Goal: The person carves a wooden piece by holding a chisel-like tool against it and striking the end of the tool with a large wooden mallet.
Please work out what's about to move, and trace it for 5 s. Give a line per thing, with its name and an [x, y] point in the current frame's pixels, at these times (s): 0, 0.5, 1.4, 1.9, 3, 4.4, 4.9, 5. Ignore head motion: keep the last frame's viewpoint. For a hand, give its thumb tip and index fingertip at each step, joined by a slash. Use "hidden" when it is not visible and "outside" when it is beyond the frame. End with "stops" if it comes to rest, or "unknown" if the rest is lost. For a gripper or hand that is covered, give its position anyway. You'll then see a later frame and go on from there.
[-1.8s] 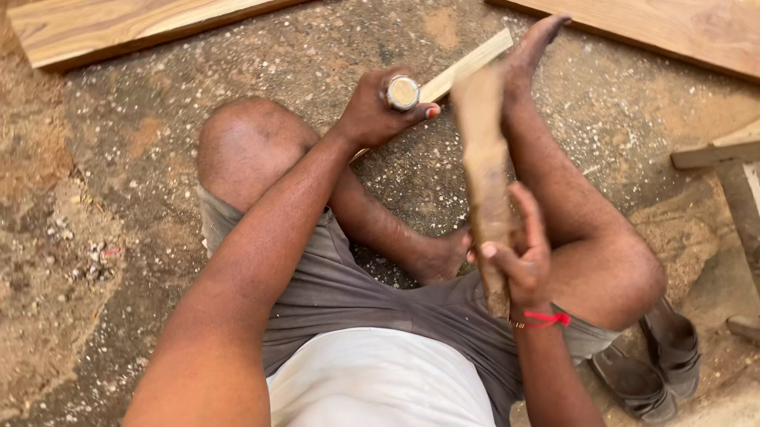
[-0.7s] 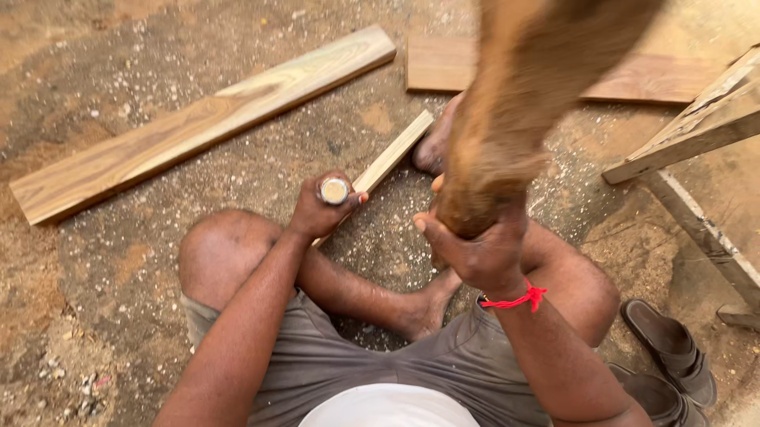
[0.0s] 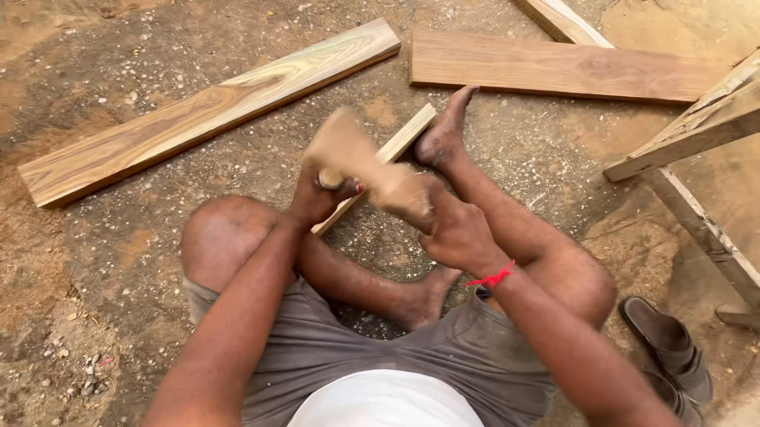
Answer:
chisel with round wooden handle: [331, 181] [336, 168] [343, 172] [331, 158] [328, 155] [348, 162] [336, 148] [338, 152]
large wooden mallet: [386, 180] [604, 102] [431, 160] [607, 98] [385, 143] [381, 155] [586, 128] [595, 120]
left hand: [357, 184]/[345, 179] [373, 174]/[357, 174] [362, 179]/[355, 167] [367, 165]/[356, 159] [347, 148]/[343, 144] [367, 167]/[359, 155] [367, 155]/[359, 146] [368, 155]/[355, 148]
right hand: [427, 229]/[428, 177] [480, 160]/[511, 144] [439, 186]/[471, 115] [539, 127]/[563, 90] [441, 214]/[443, 144] [440, 198]/[454, 161] [419, 100]/[448, 63] [385, 85]/[401, 74]

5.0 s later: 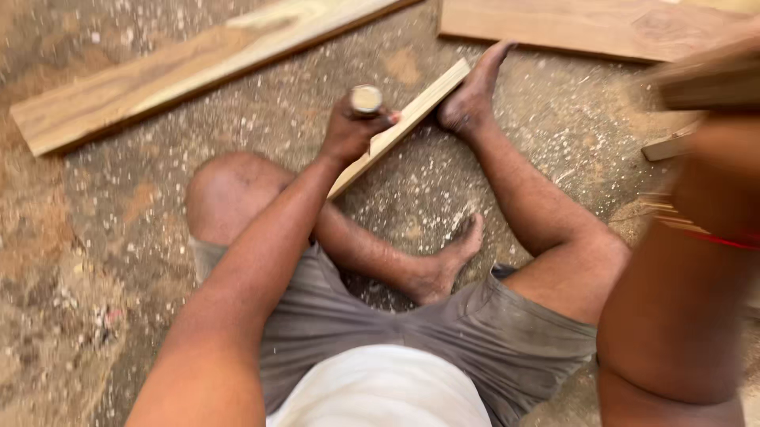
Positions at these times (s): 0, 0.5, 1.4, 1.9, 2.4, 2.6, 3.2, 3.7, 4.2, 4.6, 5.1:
chisel with round wooden handle: [366, 110] [394, 129] [372, 106] [350, 101] [388, 120] [356, 109] [395, 114] [385, 98] [373, 102] [397, 110] [385, 103]
large wooden mallet: [712, 81] [598, 82] [706, 120] [493, 107] [552, 128] [466, 123] [434, 120] [467, 112] [507, 103] [505, 125] [502, 146]
left hand: [399, 116]/[385, 107] [411, 122]/[407, 108] [407, 121]/[400, 105] [388, 101]/[380, 96] [404, 133]/[396, 117] [392, 113]/[381, 112] [412, 132]/[406, 109] [420, 117]/[412, 110] [406, 107]/[400, 100] [417, 118]/[410, 102] [419, 112]/[409, 104]
right hand: [435, 27]/[452, 14] [528, 134]/[565, 87] [462, 57]/[473, 36] [492, 183]/[517, 154] [468, 112]/[502, 85] [496, 202]/[514, 166] [483, 173]/[494, 138] [446, 51]/[442, 48] [507, 179]/[539, 135] [482, 60]/[471, 60] [484, 229]/[496, 205]

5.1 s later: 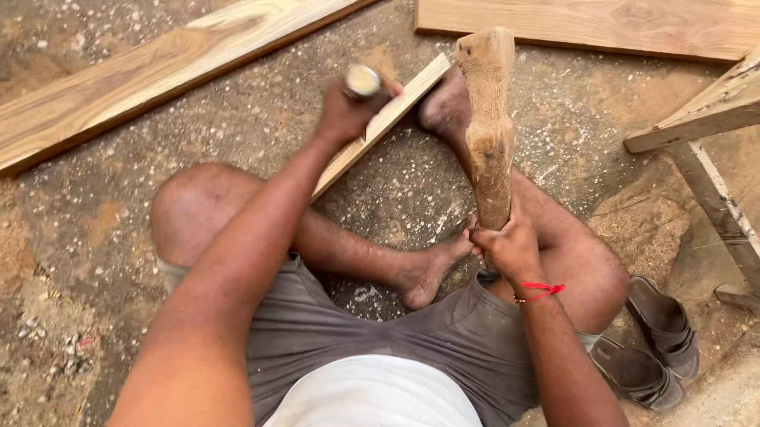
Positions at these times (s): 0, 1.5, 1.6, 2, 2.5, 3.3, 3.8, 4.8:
chisel with round wooden handle: [362, 93] [394, 112] [396, 103] [371, 106] [382, 89] [390, 92] [408, 92] [399, 78]
large wooden mallet: [489, 136] [548, 85] [685, 98] [443, 112] [524, 103] [702, 82] [699, 89] [675, 85]
left hand: [399, 101]/[389, 93] [412, 111]/[406, 103] [419, 115]/[411, 108] [403, 108]/[394, 99] [415, 105]/[400, 99] [413, 104]/[404, 95] [425, 90]/[418, 85] [423, 92]/[413, 83]
right hand: [472, 225]/[483, 199] [512, 167]/[530, 148] [575, 135]/[592, 126] [483, 180]/[500, 151] [437, 43]/[431, 38] [463, 54]/[464, 44] [522, 105]/[561, 57] [440, 80]/[471, 34]

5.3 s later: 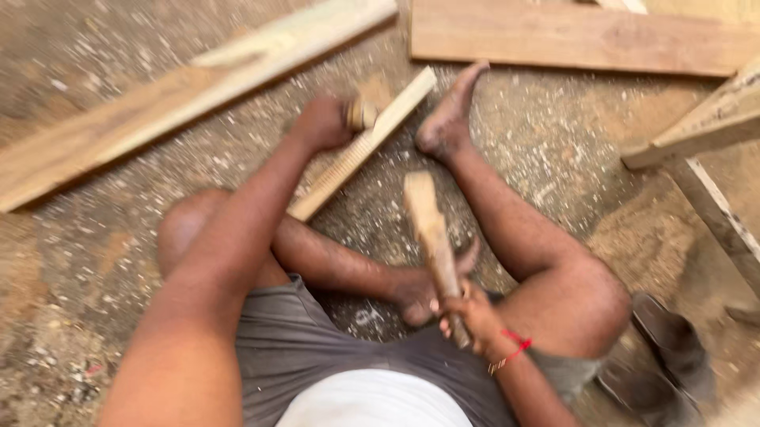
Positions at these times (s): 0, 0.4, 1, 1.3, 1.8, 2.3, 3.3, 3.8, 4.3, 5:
chisel with round wooden handle: [354, 117] [307, 163] [325, 178] [362, 140] [343, 111] [409, 103] [407, 99] [412, 118] [408, 91] [413, 88]
large wooden mallet: [436, 255] [421, 256] [419, 261] [422, 263] [423, 265] [425, 267] [579, 142] [459, 122] [744, 109] [746, 105]
left hand: [362, 133]/[361, 116] [346, 176]/[329, 167] [363, 187]/[346, 179] [385, 149]/[368, 146] [380, 114]/[367, 116] [442, 113]/[431, 102] [442, 122]/[430, 115] [437, 124]/[431, 97] [446, 111]/[435, 109] [450, 114]/[443, 107]
right hand: [440, 297]/[443, 282] [428, 289]/[429, 261] [420, 303]/[427, 266] [422, 304]/[430, 268] [422, 300]/[427, 272] [426, 302]/[430, 273] [505, 201]/[519, 156] [458, 156]/[504, 117] [437, 66]/[502, 27] [465, 68]/[491, 43]

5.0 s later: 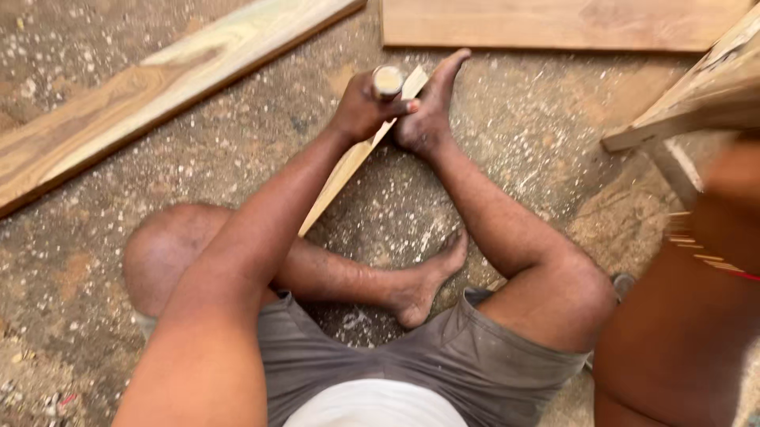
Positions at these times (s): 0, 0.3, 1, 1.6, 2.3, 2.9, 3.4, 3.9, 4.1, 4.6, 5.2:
chisel with round wooden handle: [385, 89] [387, 93] [393, 101] [388, 89] [377, 76] [423, 109] [391, 86] [406, 82] [392, 85] [409, 81] [406, 67]
large wooden mallet: [718, 109] [428, 133] [581, 130] [657, 113] [758, 92] [699, 77] [469, 100] [707, 94] [460, 102] [727, 106] hidden
left hand: [425, 116]/[418, 108] [415, 122]/[407, 117] [418, 117]/[406, 93] [420, 101]/[409, 93] [420, 93]/[411, 86] [432, 101]/[428, 92] [413, 88]/[409, 73] [431, 97]/[421, 78] [417, 91]/[416, 80] [428, 95]/[422, 79] [438, 88]/[433, 80]
right hand: [438, 71]/[465, 39] [473, 182]/[501, 140] [422, 135]/[478, 78] [434, 78]/[473, 37] [447, 81]/[472, 37] [506, 128]/[574, 81] [497, 180]/[526, 143] [438, 100]/[471, 52] [496, 177]/[524, 139] [425, 101]/[480, 44] [477, 58]/[420, 53]

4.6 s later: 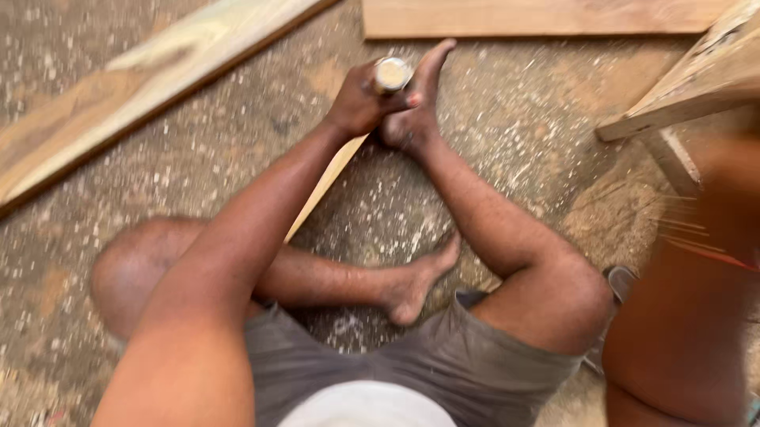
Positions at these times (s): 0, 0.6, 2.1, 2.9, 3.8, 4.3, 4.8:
chisel with round wooden handle: [389, 79] [385, 66] [378, 65] [334, 128] [288, 167] [331, 104] [390, 79]
large wooden mallet: [724, 104] hidden hidden [394, 255] [406, 265] [400, 269] [401, 274]
left hand: [410, 94]/[404, 77] [420, 87]/[415, 79] [421, 86]/[413, 75] [360, 141]/[347, 114] [325, 177]/[315, 160] [365, 113]/[346, 104] [425, 89]/[409, 73]
right hand: [406, 104]/[463, 39] [460, 54]/[402, 48] [375, 86]/[397, 47] [418, 45]/[422, 20] [460, 108]/[436, 99] [402, 309]/[405, 275] [402, 318]/[406, 277]

